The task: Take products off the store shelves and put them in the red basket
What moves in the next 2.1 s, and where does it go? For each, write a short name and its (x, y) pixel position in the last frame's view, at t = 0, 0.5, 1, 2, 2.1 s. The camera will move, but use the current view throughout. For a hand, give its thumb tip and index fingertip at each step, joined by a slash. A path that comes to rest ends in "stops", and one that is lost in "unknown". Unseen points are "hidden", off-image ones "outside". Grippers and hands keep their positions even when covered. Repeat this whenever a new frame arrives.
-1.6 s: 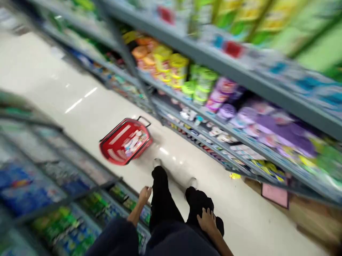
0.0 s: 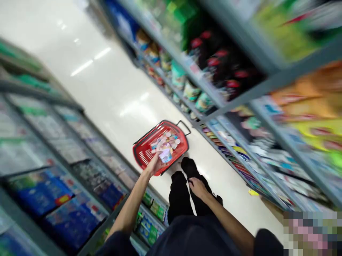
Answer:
small lilac and white round tub: (166, 155) (234, 216) outside outside outside
left hand: (162, 150)/(169, 155) outside unknown
right hand: (188, 181)/(187, 178) outside unknown

